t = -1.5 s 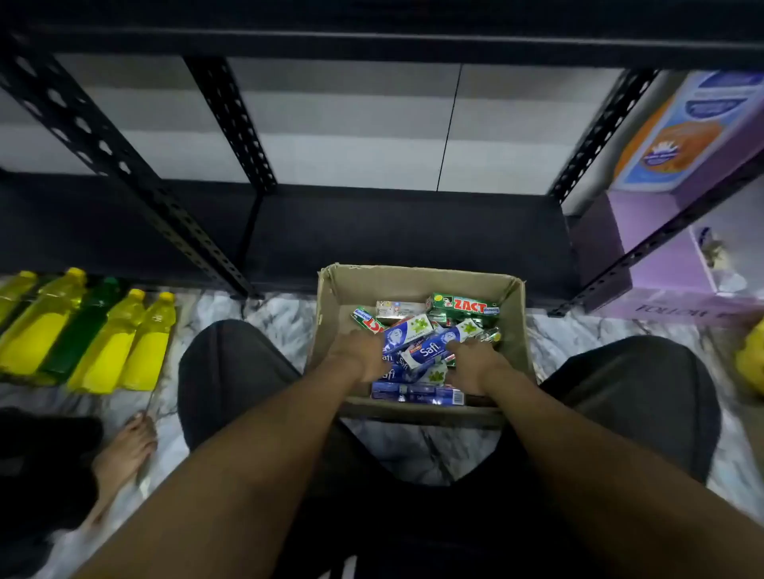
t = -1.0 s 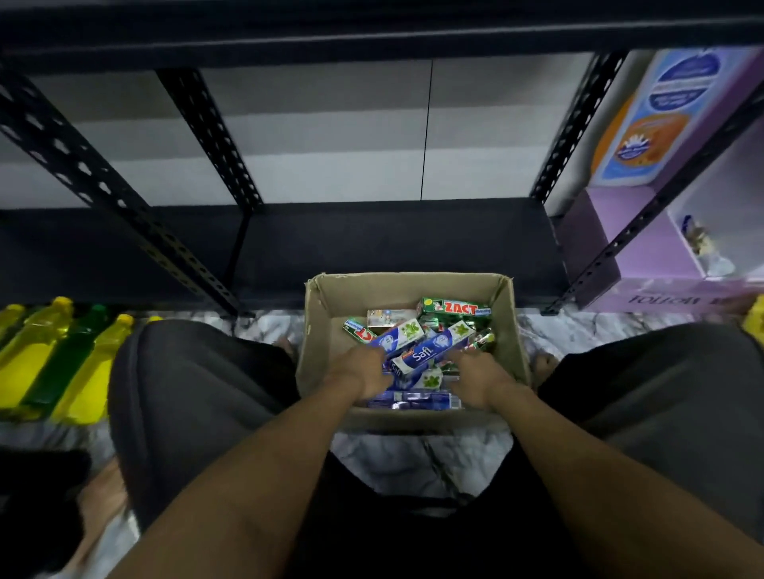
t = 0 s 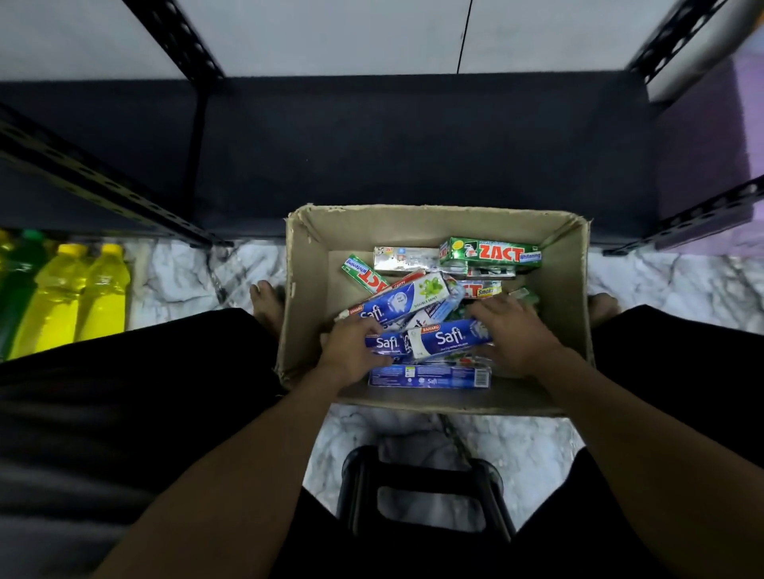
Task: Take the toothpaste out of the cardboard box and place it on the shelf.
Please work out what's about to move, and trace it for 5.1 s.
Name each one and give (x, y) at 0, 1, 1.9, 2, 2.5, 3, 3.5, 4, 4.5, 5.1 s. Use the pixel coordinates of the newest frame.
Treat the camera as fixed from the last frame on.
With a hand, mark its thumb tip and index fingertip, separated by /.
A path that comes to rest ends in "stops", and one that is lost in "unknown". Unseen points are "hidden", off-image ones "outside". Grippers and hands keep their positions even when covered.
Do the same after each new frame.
blue Safi toothpaste box: (396, 344) (429, 189) hidden hidden hidden hidden hidden hidden hidden hidden
blue Safi toothpaste box: (451, 337) outside hidden hidden hidden hidden hidden hidden hidden hidden
left hand: (391, 365)/(381, 338) (353, 233)/(347, 66) unknown
right hand: (469, 351)/(467, 311) outside unknown

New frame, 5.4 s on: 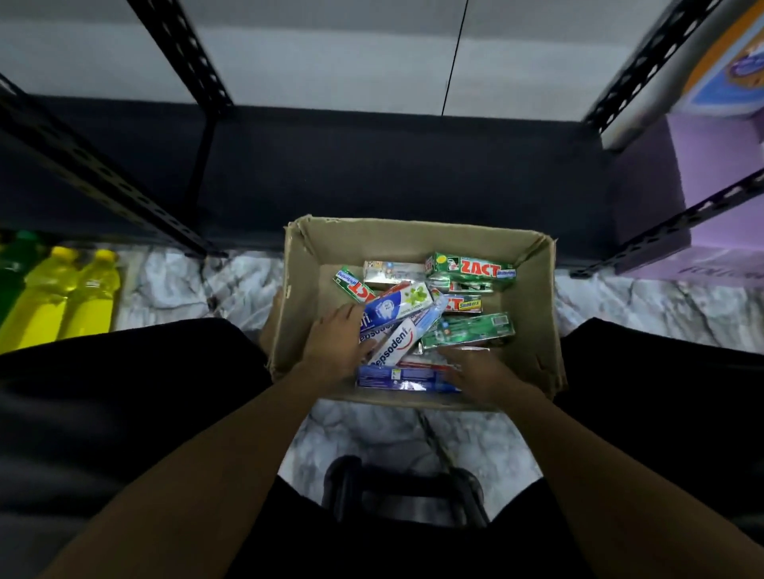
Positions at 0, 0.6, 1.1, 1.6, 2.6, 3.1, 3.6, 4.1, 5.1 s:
blue Safi toothpaste box: (388, 309) (387, 302) (381, 309) (394, 337) hidden hidden hidden hidden outside
blue Safi toothpaste box: (408, 380) (407, 379) (408, 381) (428, 371) hidden hidden hidden outside outside
left hand: (376, 339)/(364, 304) (378, 341)/(364, 312) (374, 346)/(359, 336) (383, 369)/(373, 335) unknown
right hand: (444, 372)/(440, 348) (437, 388)/(442, 374) (432, 387)/(428, 365) (450, 378)/(443, 359) unknown

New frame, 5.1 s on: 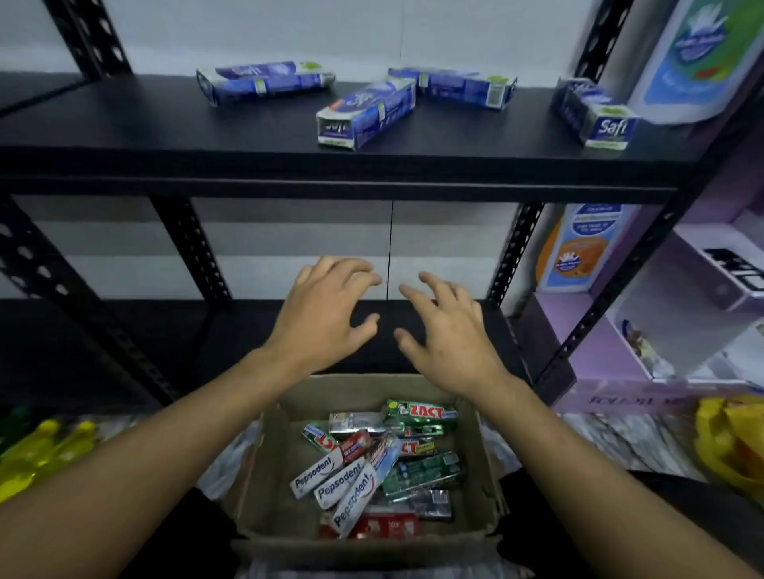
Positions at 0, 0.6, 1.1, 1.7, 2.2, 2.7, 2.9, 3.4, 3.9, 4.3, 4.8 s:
red and white Pepsodent toothpaste box: (331, 464) (331, 464) (345, 457) (345, 472) (336, 467) (320, 402) (294, 360) (96, 213) (10, 81) (78, 92) (61, 93)
white and light blue Pepsodent toothpaste box: (366, 486) (366, 486) (367, 487) (375, 503) (382, 507) (397, 420) (384, 369) (282, 235) (216, 112) (235, 97) (258, 106)
left hand: (377, 318)/(377, 279) (346, 472)/(344, 445) (341, 467)/(331, 445) (339, 479)/(335, 462) (331, 485)/(327, 466) (315, 412)/(315, 393) (291, 370)/(288, 347) (83, 208)/(90, 176) (4, 59)/outside (78, 83)/(64, 78) (24, 119)/(32, 88)
right hand: (397, 328)/(403, 282) (406, 474)/(402, 448) (389, 465)/(386, 432) (390, 494)/(402, 454) (397, 504)/(400, 485) (416, 431)/(416, 410) (406, 386)/(403, 358) (306, 240)/(305, 213) (216, 89)/(242, 77) (238, 96)/(253, 70) (259, 139)/(238, 81)

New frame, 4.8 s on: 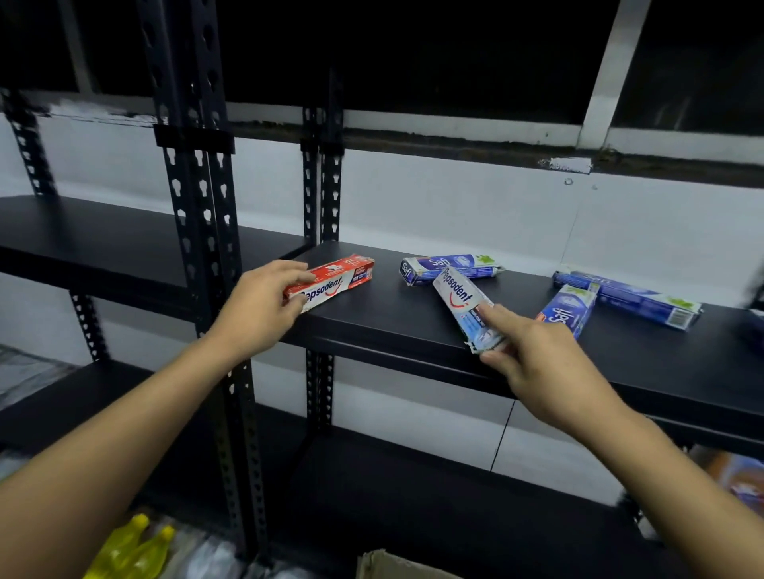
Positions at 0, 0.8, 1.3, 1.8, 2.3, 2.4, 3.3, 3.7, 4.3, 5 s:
red and white Pepsodent toothpaste box: (331, 282) (332, 266) (323, 270) stops
white and light blue Pepsodent toothpaste box: (468, 308) (488, 288) (493, 296) stops
red and white Pepsodent toothpaste box: outside outside outside outside outside outside outside outside outside (749, 415)
left hand: (301, 296)/(313, 275) (321, 289)/(320, 258) (458, 387)/(452, 337) outside/(473, 548) outside outside outside outside outside/(461, 551) (714, 402)/(716, 371)
right hand: (485, 351)/(476, 301) (467, 314)/(487, 286) (506, 390)/(523, 348) outside/(532, 574) outside outside outside outside outside outside

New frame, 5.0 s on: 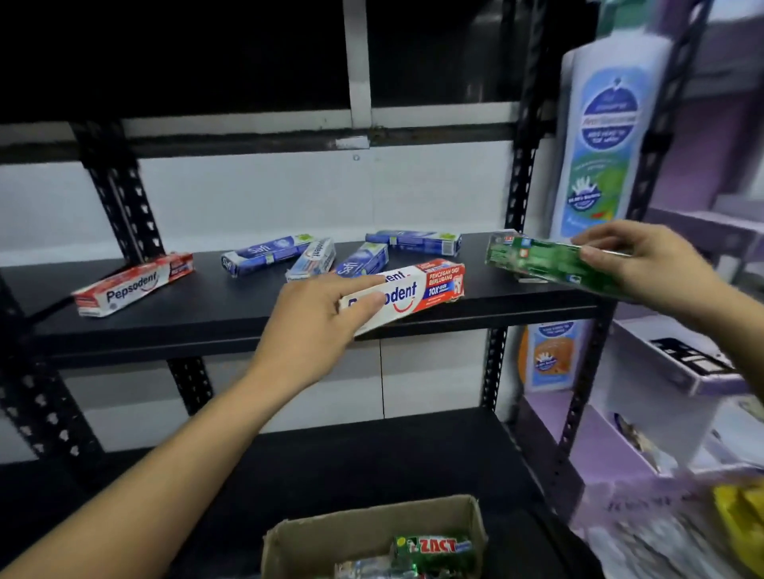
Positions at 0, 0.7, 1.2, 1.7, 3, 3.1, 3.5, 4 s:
red and white Pepsodent toothpaste box: (403, 294) (450, 260) (449, 261) stops
green Zact toothpaste box: (555, 264) (547, 244) (552, 246) (556, 266) hidden hidden hidden hidden
left hand: (378, 292)/(385, 273) (448, 268)/(438, 250) (448, 283)/(427, 246) (406, 373)/(400, 349) outside outside outside outside
right hand: (582, 252)/(575, 249) (557, 258)/(558, 254) (555, 279)/(571, 250) (439, 375)/(442, 347) outside outside outside outside

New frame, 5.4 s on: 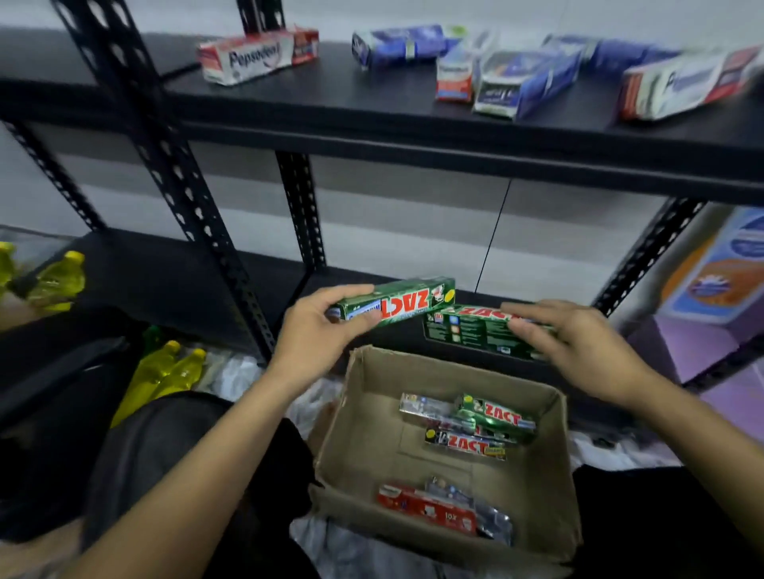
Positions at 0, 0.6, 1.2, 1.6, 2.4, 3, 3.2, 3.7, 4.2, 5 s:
green Zact toothpaste box: (394, 303) (247, 13) (298, 60) (304, 60) (312, 52) (312, 52) hidden hidden hidden hidden
green Zact toothpaste box: (489, 332) (460, 34) (376, 78) (382, 75) (408, 77) (408, 77) (408, 77) hidden hidden hidden
red Pepsodent toothpaste box: (426, 509) (426, 509) (426, 509) (426, 509) (426, 509) (426, 509) (426, 509) (426, 509) (430, 512) (426, 492)
silver Zact toothpaste box: (472, 510) (472, 510) (472, 510) (472, 510) (472, 510) (472, 510) (472, 510) (472, 510) (465, 509) (466, 495)
left hand: (380, 315)/(374, 290) (228, 33)/outside (287, 69)/(278, 28) (289, 73)/(286, 45) (344, 84)/(340, 36) (425, 313)/(430, 286) (413, 373)/(416, 356) (414, 469)/(412, 460) (396, 493)/(397, 474) (397, 484)/(406, 464)
right hand: (514, 323)/(499, 305) outside (344, 74)/(361, 37) (358, 83)/(376, 70) (409, 59)/(410, 29) (487, 328)/(484, 310) (494, 394)/(488, 377) (491, 502)/(485, 488) (486, 521)/(491, 498) (489, 513)/(494, 495)

